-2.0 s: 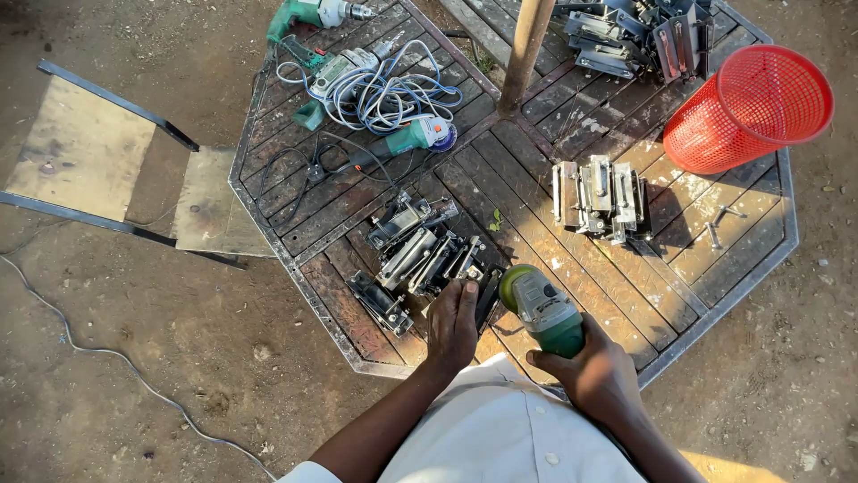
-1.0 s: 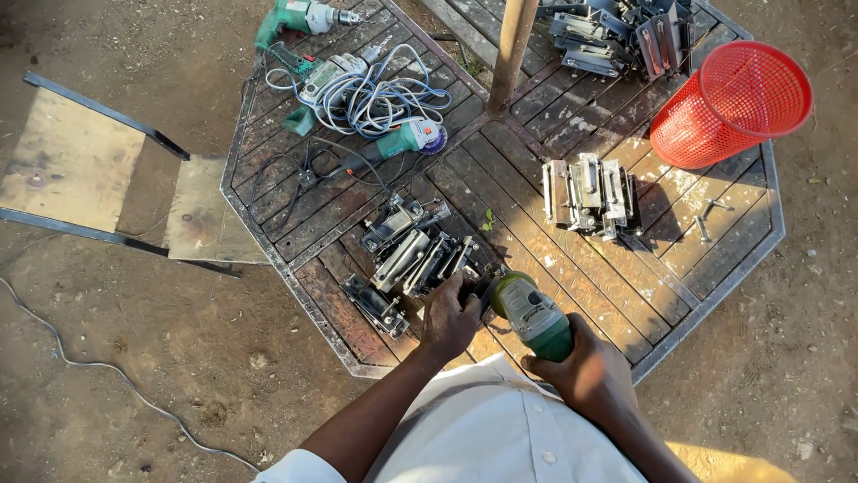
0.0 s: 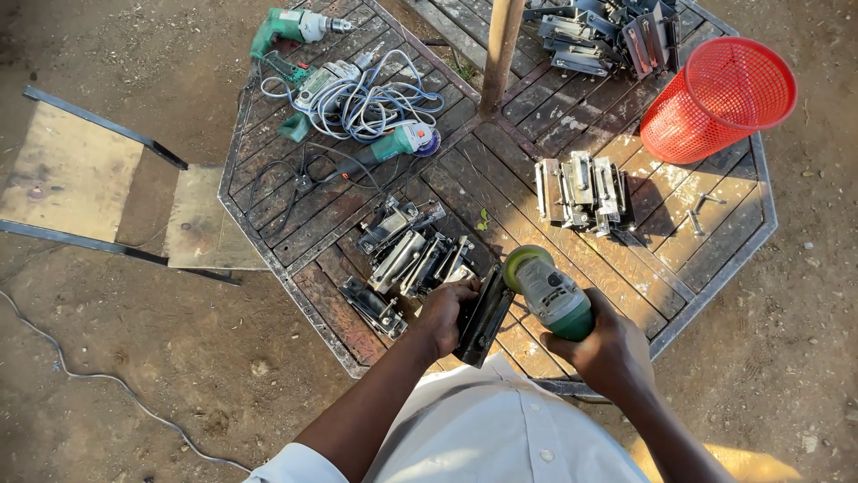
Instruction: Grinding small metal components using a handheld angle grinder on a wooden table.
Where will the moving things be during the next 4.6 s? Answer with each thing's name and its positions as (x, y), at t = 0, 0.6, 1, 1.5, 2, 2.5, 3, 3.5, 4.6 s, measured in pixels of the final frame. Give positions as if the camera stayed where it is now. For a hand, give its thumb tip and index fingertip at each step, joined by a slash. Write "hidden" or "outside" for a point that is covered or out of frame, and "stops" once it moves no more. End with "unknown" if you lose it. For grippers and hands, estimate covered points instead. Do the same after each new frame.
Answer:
green and grey angle grinder with yellow disc: (555, 299) (557, 297) (541, 319) (568, 316) (556, 318) (552, 315) (553, 312) (555, 317) (554, 328)
dark rectangular metal latch component: (484, 315) (484, 304) (479, 289) (483, 274) (500, 250) (495, 246) (488, 243) (472, 237) (469, 243)
left hand: (473, 296)/(484, 286) (470, 289)/(484, 276) (458, 277)/(473, 260) (463, 271)/(468, 247) (486, 262)/(484, 259) (488, 265)/(476, 261) (477, 261)/(471, 250) (458, 253)/(451, 233) (452, 253)/(445, 233)
right hand: (543, 339)/(572, 314) (543, 335)/(574, 313) (533, 361)/(556, 334) (544, 358)/(554, 326) (536, 359)/(546, 340) (535, 360)/(540, 337) (533, 352)/(531, 322) (544, 364)/(557, 334) (545, 373)/(564, 346)

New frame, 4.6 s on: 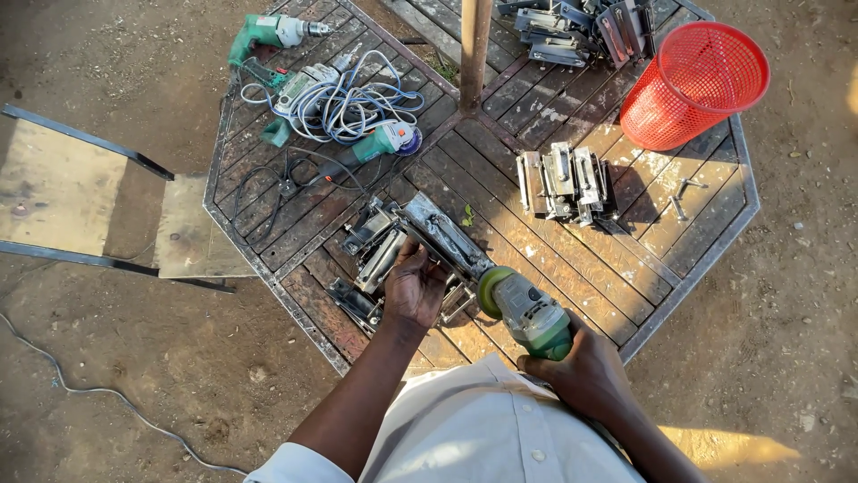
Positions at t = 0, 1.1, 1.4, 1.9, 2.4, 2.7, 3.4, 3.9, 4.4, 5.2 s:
green and grey angle grinder with yellow disc: (531, 318) (531, 313) (528, 313) (525, 333) (549, 335) (557, 329) (560, 311) (551, 298) (545, 307) (549, 314)
dark rectangular metal latch component: (446, 239) (469, 274) (473, 276) (448, 253) (446, 242) (460, 246) (475, 288) (486, 296) (487, 302) (487, 305)
left hand: (429, 250)/(422, 230) (450, 270)/(455, 256) (453, 273)/(461, 253) (429, 256)/(432, 233) (432, 252)/(427, 234) (439, 250)/(442, 220) (462, 280)/(478, 276) (468, 288)/(461, 264) (478, 292)/(442, 255) (470, 298)/(458, 266)
right hand: (523, 363)/(542, 335) (527, 355)/(546, 326) (525, 357)/(543, 322) (530, 383)/(554, 359) (533, 384)/(543, 362) (547, 382)/(553, 358) (541, 355)/(553, 325) (551, 339)/(575, 311) (551, 349)/(571, 315) (553, 356)/(576, 323)

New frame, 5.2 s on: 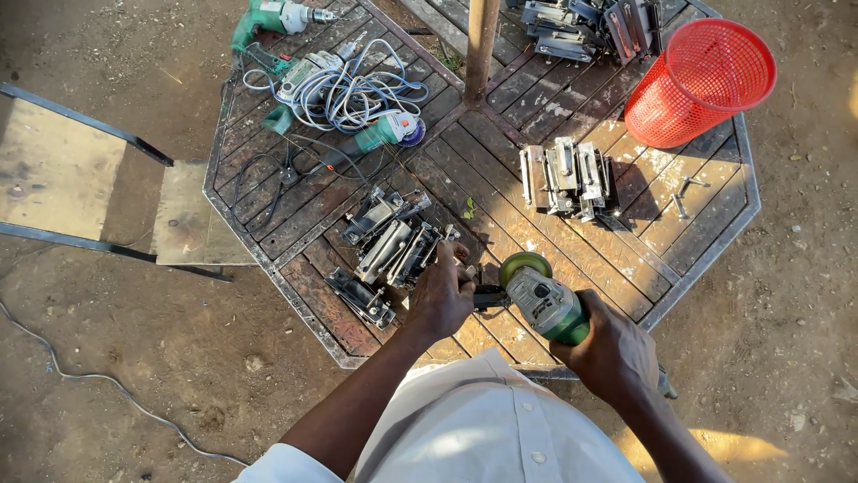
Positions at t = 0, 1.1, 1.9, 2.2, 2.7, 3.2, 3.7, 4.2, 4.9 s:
green and grey angle grinder with yellow disc: (550, 305) (534, 324) (557, 295) (559, 298) (556, 292) (557, 293) (556, 296) stops
dark rectangular metal latch component: (488, 295) (489, 292) (489, 280) (481, 272) (476, 256) (477, 257) (478, 257) (475, 269) (473, 272)
left hand: (471, 287)/(460, 255) (488, 279)/(481, 259) (492, 300)/(497, 266) (478, 289)/(479, 262) (473, 270)/(477, 250) (475, 266)/(479, 256) (473, 270)/(480, 254) (477, 279)/(483, 261) (473, 280)/(479, 264)
right hand: (553, 347)/(576, 314) (538, 371)/(561, 340) (547, 339)/(574, 319) (542, 337)/(569, 319) (536, 332)/(552, 315) (536, 332)/(546, 308) (537, 338)/(546, 306) (536, 340)/(541, 309) (534, 343)/(542, 317)

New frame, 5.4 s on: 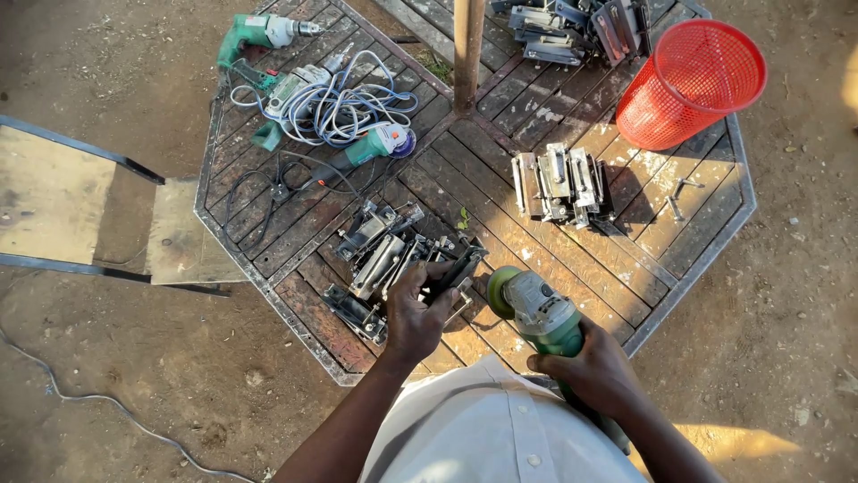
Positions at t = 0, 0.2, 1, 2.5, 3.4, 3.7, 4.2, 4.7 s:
green and grey angle grinder with yellow disc: (544, 317) (549, 308) (532, 303) (521, 321) (514, 317) (525, 333) (520, 307) (523, 318)
dark rectangular metal latch component: (454, 274) (458, 278) (464, 284) (449, 255) (456, 261) (459, 253) (463, 263) (468, 266)
left hand: (451, 290)/(451, 271) (454, 291)/(456, 272) (449, 264)/(452, 256) (446, 250)/(437, 246) (380, 236)/(442, 256) (370, 233)/(420, 230) (389, 243)/(474, 258) (390, 244)/(473, 263)
right hand: (532, 364)/(544, 333) (529, 353)/(543, 320) (522, 347)/(554, 325) (518, 370)/(542, 344) (515, 370)/(525, 326) (529, 381)/(550, 351) (517, 357)/(548, 329) (517, 368)/(544, 337)

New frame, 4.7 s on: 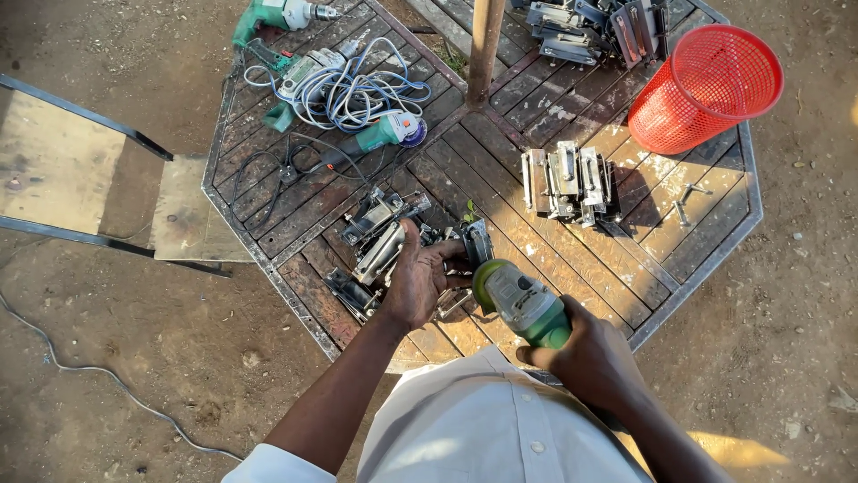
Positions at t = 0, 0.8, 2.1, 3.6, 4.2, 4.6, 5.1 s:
green and grey angle grinder with yellow disc: (528, 307) (543, 320) (533, 308) (546, 283) (522, 299) stops
dark rectangular metal latch component: (477, 252) (432, 261) (442, 280) (458, 306) (461, 284) (448, 277) (442, 276)
left hand: (402, 225)/(482, 250) (403, 258)/(403, 262) (422, 251)/(422, 257) (444, 254)/(438, 277) (450, 245)/(445, 252) (439, 231)/(456, 248) (451, 237)/(437, 227)
right hand: (520, 356)/(548, 327) (531, 366)/(556, 339) (519, 353)/(552, 333) (523, 325)/(561, 311) (513, 342)/(539, 322) (520, 341)/(550, 318) (516, 342)/(550, 322)

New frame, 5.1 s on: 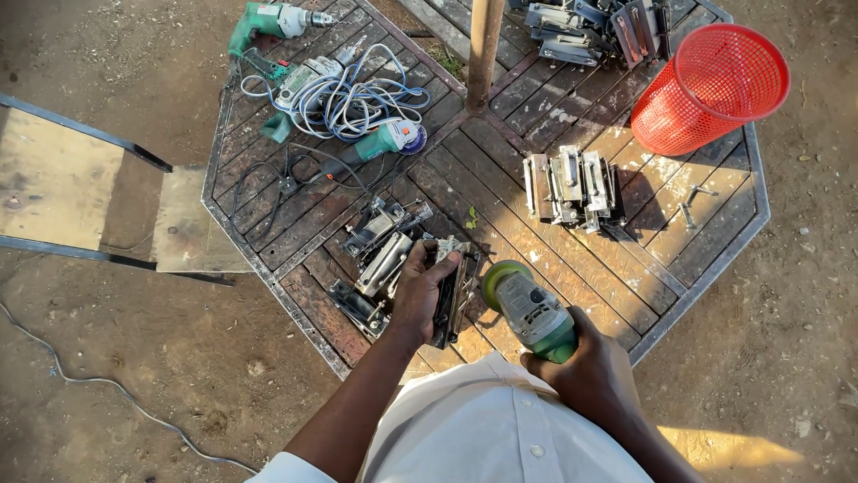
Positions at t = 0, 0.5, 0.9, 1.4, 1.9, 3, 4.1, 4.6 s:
green and grey angle grinder with yellow disc: (534, 315) (523, 316) (519, 320) (528, 312) (528, 309) (546, 298) (546, 297) (515, 332)
dark rectangular metal latch component: (448, 294) (452, 297) (455, 294) (452, 286) (458, 303) (456, 308) (458, 313) (467, 286)
left hand: (456, 255)/(441, 242) (472, 265)/(464, 249) (472, 259)/(463, 241) (440, 242)/(452, 225) (442, 246)/(469, 234) (457, 267)/(454, 273) (463, 284)/(462, 272) (461, 258)/(459, 248)
right hand: (525, 361)/(560, 339) (522, 365)/(547, 335) (523, 370)/(542, 339) (524, 358)/(551, 332) (522, 356)/(542, 330) (529, 343)/(561, 321) (532, 343)/(563, 322) (525, 376)/(540, 342)

